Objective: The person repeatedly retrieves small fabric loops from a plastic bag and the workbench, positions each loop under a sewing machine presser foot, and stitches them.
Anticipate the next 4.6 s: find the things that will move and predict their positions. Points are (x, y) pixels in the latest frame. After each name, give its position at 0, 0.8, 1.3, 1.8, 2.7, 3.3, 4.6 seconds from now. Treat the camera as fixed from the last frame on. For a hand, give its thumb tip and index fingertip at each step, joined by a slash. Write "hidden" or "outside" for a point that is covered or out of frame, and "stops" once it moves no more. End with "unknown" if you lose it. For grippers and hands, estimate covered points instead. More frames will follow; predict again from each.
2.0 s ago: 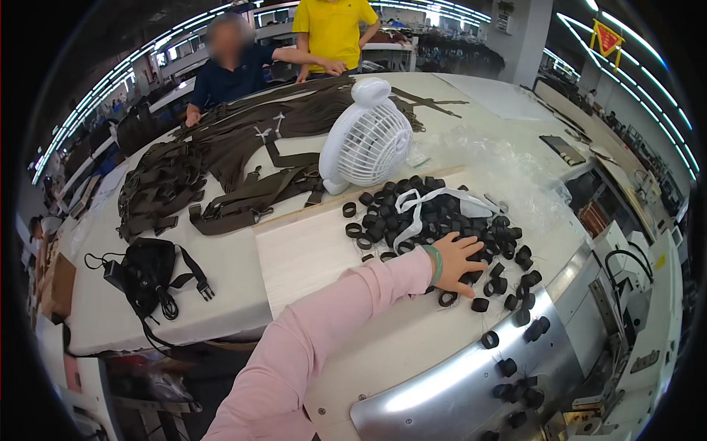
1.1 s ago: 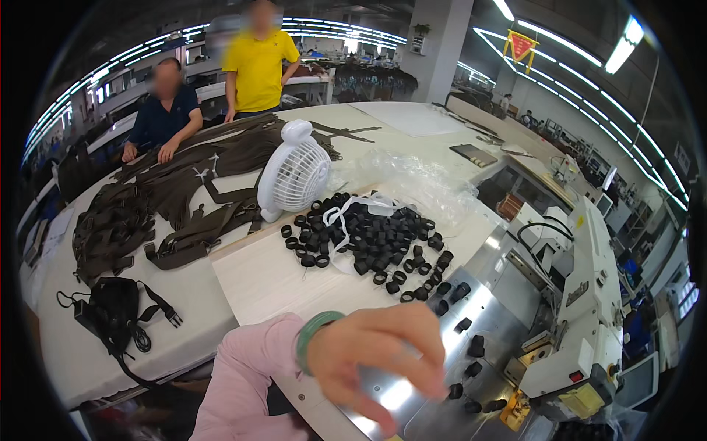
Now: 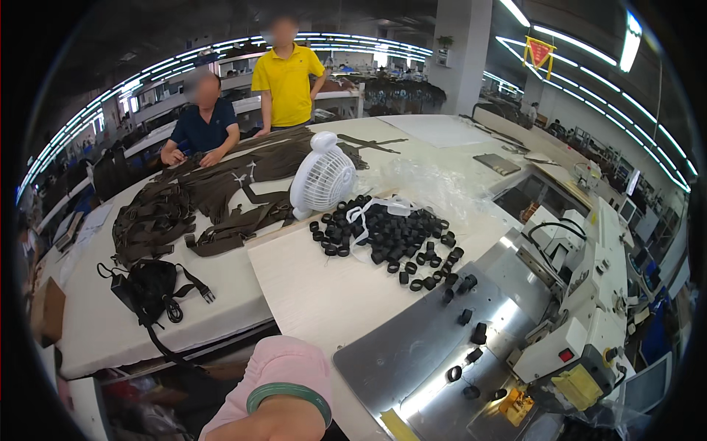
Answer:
black fabric loop: hidden hidden hidden hidden (543, 434) (544, 420) (481, 430)

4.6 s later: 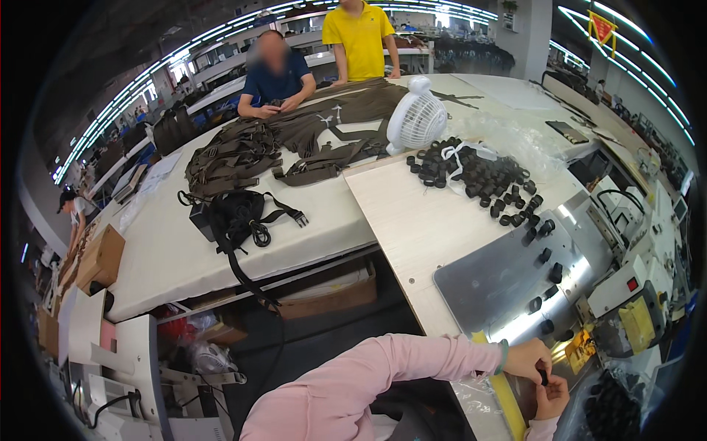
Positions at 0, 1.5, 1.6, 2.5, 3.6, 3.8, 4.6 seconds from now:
black fabric loop: (544, 377) (570, 351) (571, 350) (570, 352) (570, 352) (571, 352) (565, 361)
left hand: (536, 384)/(544, 375) (559, 344)/(559, 344) (560, 345)/(559, 343) (565, 349)/(564, 341) (566, 349)/(567, 338) (564, 350)/(564, 342) (565, 357)/(563, 352)
right hand: (539, 387)/(548, 379) (564, 369)/(569, 358) (565, 367)/(570, 357) (570, 360)/(575, 363) (568, 359)/(574, 362) (569, 359)/(575, 361) (558, 361)/(564, 361)

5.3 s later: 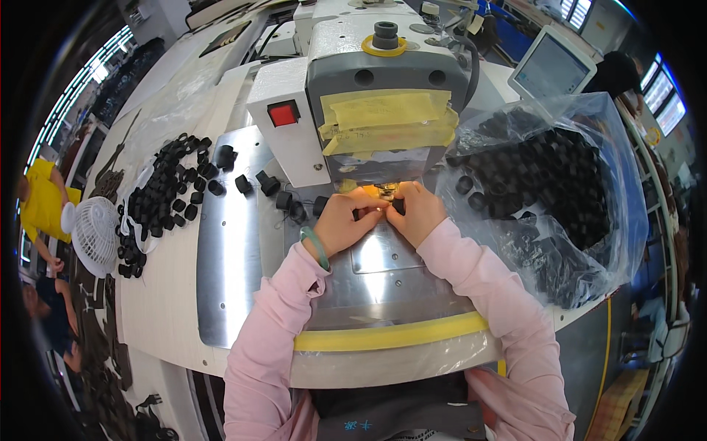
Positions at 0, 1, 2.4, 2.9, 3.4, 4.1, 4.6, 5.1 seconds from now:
black fabric loop: (398, 206) (386, 196) (386, 195) (384, 195) (384, 194) (308, 206) stops
black fabric loop: hidden hidden hidden hidden hidden (471, 177) (388, 230) (386, 205)
black fabric loop: (320, 206) (320, 206) (320, 206) (320, 206) (320, 206) (303, 204) (274, 206) (274, 206)
left hand: (376, 217)/(382, 208) (380, 202)/(372, 194) (376, 201)/(368, 195) (376, 201)/(368, 194) (378, 201)/(368, 194) (323, 213)/(324, 198) (382, 239)/(387, 218) (370, 213)/(364, 205)
right hand: (389, 209)/(398, 200) (395, 203)/(400, 196) (394, 201)/(400, 194) (392, 202)/(398, 195) (392, 202)/(399, 195) (469, 175)/(467, 173) (397, 227)/(403, 223) (401, 214)/(393, 204)

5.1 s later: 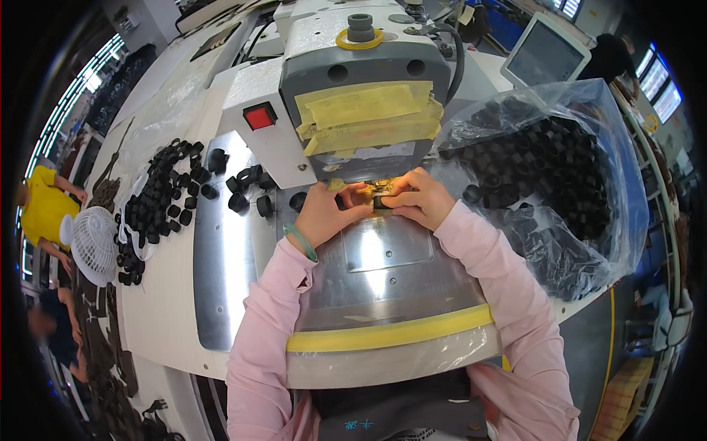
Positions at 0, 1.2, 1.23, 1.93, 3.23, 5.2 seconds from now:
left hand: (364, 210)/(358, 202) (375, 196)/(365, 191) (375, 196)/(365, 191) (374, 197)/(365, 192) (376, 212)/(367, 208) (374, 199)/(365, 193)
right hand: (396, 210)/(387, 201) (389, 198)/(397, 190) (389, 198)/(397, 190) (389, 199)/(397, 191) (392, 210)/(393, 204) unknown

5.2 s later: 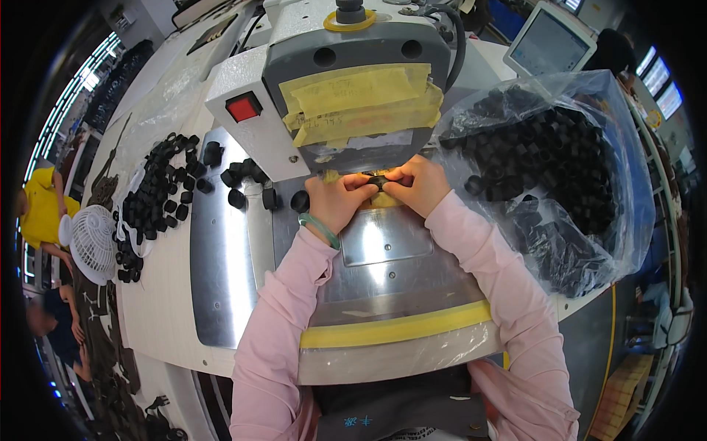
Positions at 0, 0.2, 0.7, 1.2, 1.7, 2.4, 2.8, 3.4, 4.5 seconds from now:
black fabric loop: (300, 202) (300, 202) (300, 202) (300, 202) (300, 202) (294, 201) (272, 202) stops
black fabric loop: (378, 182) (377, 181) (378, 181) (374, 181) (378, 183) (337, 199) (300, 194) stops
black fabric loop: hidden hidden hidden hidden hidden (443, 176) (386, 225) (381, 191) (378, 182)
left hand: (373, 189)/(363, 183) (372, 188)/(363, 182) (372, 188)/(362, 183) (369, 187)/(363, 183) (368, 191)/(360, 184) (327, 208)/(325, 193) (392, 237)/(392, 211) (369, 197)/(363, 186) (367, 189)/(359, 182)

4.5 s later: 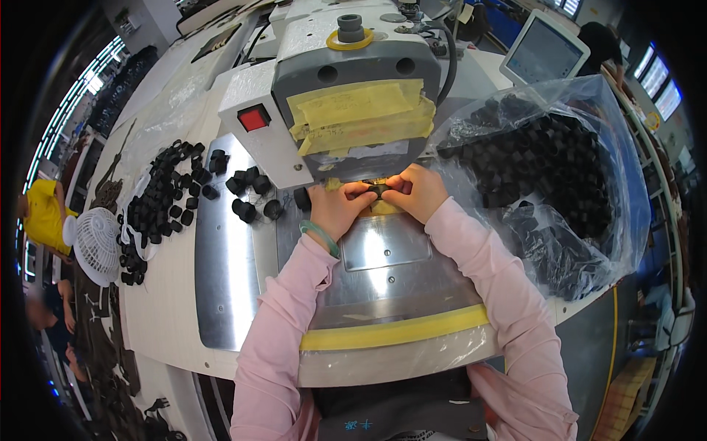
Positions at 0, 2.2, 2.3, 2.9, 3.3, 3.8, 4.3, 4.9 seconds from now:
black fabric loop: (379, 191) (380, 226) (379, 219) (380, 190) stops
left hand: (368, 198)/(360, 191) (369, 211)/(370, 207) (366, 208)/(365, 203) (374, 197)/(366, 188) stops
right hand: (388, 196)/(396, 188) (389, 237)/(397, 229) (390, 234)/(397, 226) (389, 195)/(398, 189) stops

